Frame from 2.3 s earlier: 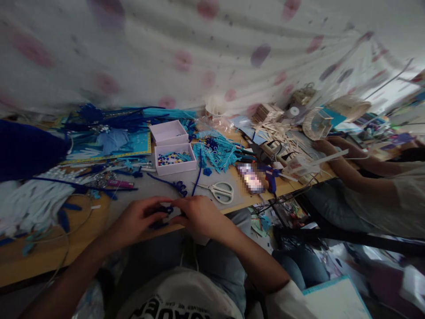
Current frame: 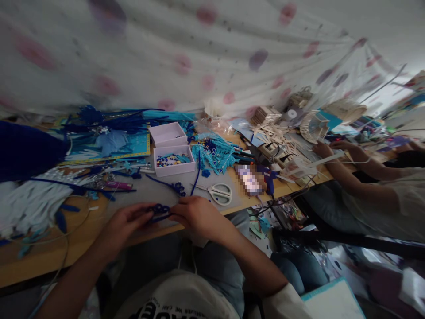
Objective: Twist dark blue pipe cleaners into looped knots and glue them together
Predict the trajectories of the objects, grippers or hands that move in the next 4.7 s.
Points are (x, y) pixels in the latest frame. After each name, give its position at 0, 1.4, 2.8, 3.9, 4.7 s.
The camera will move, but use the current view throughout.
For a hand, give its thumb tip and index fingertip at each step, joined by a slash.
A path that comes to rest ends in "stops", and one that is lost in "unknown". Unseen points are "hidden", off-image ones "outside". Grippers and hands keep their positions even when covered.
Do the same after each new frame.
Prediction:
straight dark blue pipe cleaner: (162, 218) (180, 213) (194, 207) (158, 181) (148, 180)
dark blue pipe cleaner stem with attached loops: (173, 186) (173, 186) (173, 186) (173, 186) (160, 198)
right hand: (169, 219)/(175, 218) (190, 209)/(190, 210) (192, 210)/(191, 212) (169, 182)/(168, 185) (155, 192)/(155, 193)

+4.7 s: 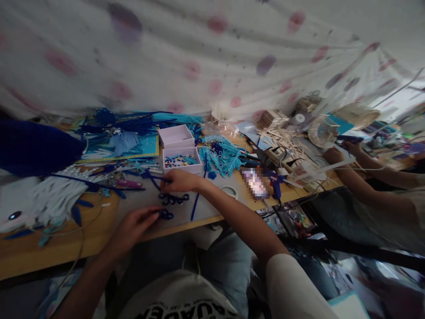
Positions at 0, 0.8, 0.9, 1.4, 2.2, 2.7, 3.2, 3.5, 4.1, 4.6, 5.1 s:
dark blue looped pipe cleaner knot: (165, 214) (163, 216) (162, 215) (162, 210) (164, 219) (165, 225) (160, 226) (165, 223) (147, 213) (145, 206) (153, 203)
straight dark blue pipe cleaner: (158, 179) (158, 188) (158, 188) (160, 181) (135, 214) (146, 214) (181, 204) (162, 192) (157, 196) (162, 193) (165, 193)
left hand: (161, 213)/(164, 208) (159, 215)/(161, 212) (159, 214)/(160, 210) (158, 212)/(157, 207) (162, 215)/(161, 217) (161, 219)/(160, 217) (159, 220)/(159, 216) (163, 219)/(164, 214) (146, 199)/(150, 203) (141, 192)/(140, 198) (147, 195)/(147, 197)
right hand: (164, 191)/(163, 193) (166, 195)/(164, 196) (166, 193)/(164, 195) (164, 187)/(165, 185) (151, 214)/(145, 213) (161, 217)/(153, 215) (191, 203)/(184, 203) (169, 191)/(162, 190) (165, 197)/(159, 201) (179, 190)/(176, 184) (175, 196)/(172, 187)

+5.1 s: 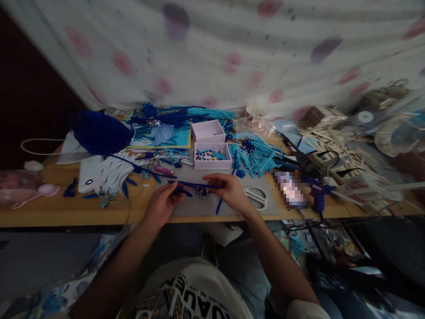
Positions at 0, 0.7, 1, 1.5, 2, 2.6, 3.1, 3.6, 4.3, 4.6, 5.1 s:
dark blue looped pipe cleaner knot: (184, 191) (186, 197) (183, 193) (181, 189) (178, 192) (201, 206) (206, 213) (208, 206) (209, 207) (209, 208) (218, 203)
straight dark blue pipe cleaner: (195, 184) (195, 191) (194, 185) (194, 182) (194, 176) (176, 200) (178, 200) (182, 202) (182, 202) (182, 201) (196, 205)
left hand: (179, 183)/(179, 185) (182, 189)/(180, 192) (181, 182)/(182, 188) (178, 178)/(179, 180) (177, 181)/(180, 181) (199, 195)/(204, 196) (197, 192)/(205, 192) (204, 195)/(208, 195) (210, 200)/(209, 195) (210, 202)/(209, 196) (203, 226)/(207, 222)
right hand: (204, 189)/(202, 180) (214, 192)/(211, 192) (211, 177)/(212, 182) (212, 179)/(213, 185) (215, 175)/(214, 182) (209, 208)/(207, 204) (212, 210)/(213, 204) (213, 204)/(217, 197) (215, 201)/(216, 196) (213, 202)/(215, 198) (225, 195)/(226, 194)

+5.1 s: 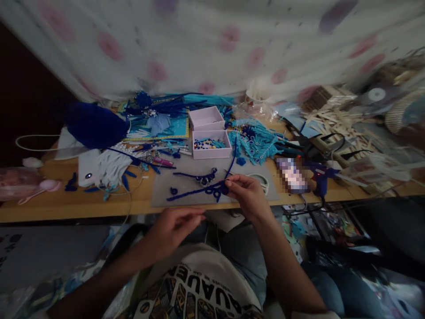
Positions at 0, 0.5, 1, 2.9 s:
dark blue looped pipe cleaner knot: (217, 190) (216, 187) (218, 175) (245, 170)
straight dark blue pipe cleaner: (195, 192) (199, 197) (212, 195) (206, 189)
blue hot glue gun: (321, 175) (321, 175) (321, 175) (367, 175)
left hand: (202, 212)/(207, 208) (222, 180)/(219, 176) (220, 172)/(215, 173) (212, 186)/(209, 171)
right hand: (225, 181)/(227, 180) (220, 175)/(221, 172) (218, 174)/(221, 167) (353, 176)/(354, 177)

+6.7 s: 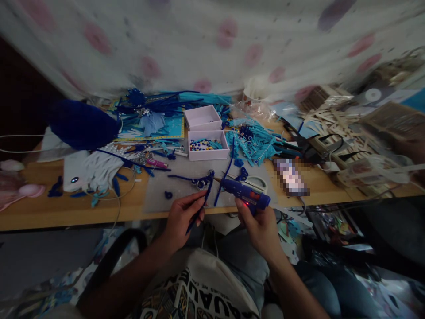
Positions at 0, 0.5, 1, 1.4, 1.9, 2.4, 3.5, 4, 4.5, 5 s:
blue hot glue gun: (248, 195) (249, 198) (250, 202) (250, 205) (244, 208) (242, 209) (258, 207) outside (334, 179) (331, 178)
left hand: (208, 199)/(208, 192) (207, 199)/(208, 192) (207, 200)/(208, 194) (208, 200)/(208, 195) (207, 199)/(208, 195) (206, 198)/(206, 198) (205, 196)/(203, 202) (207, 200)/(202, 199) (203, 202)/(200, 199) (202, 200)/(198, 197)

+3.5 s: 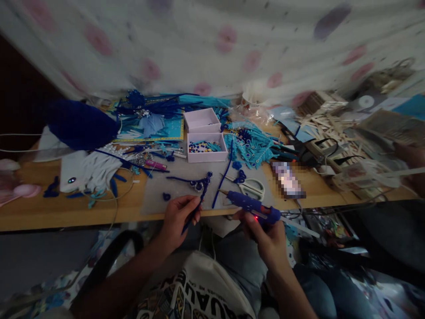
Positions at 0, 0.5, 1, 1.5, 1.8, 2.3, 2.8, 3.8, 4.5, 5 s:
dark blue looped pipe cleaner knot: (240, 177) (240, 177) (240, 177) (240, 177) (240, 177) (232, 177) (222, 178) (214, 177) stops
straight dark blue pipe cleaner: (199, 203) (198, 204) (196, 204) (194, 203) (195, 199) (192, 193) (201, 189) (203, 189) stops
blue hot glue gun: (256, 209) (419, 208) (330, 182) (327, 182) stops
left hand: (204, 198)/(201, 204) (205, 202)/(201, 201) (202, 204)/(199, 201) (201, 202)/(197, 199) (200, 198)/(197, 197) (197, 193)/(195, 192) (203, 191)/(202, 188) (204, 192)/(204, 189) (205, 193)/(205, 190) (205, 195)/(207, 191)
right hand: (247, 212)/(242, 217) (383, 209)/(377, 206) (320, 184)/(320, 187) unknown

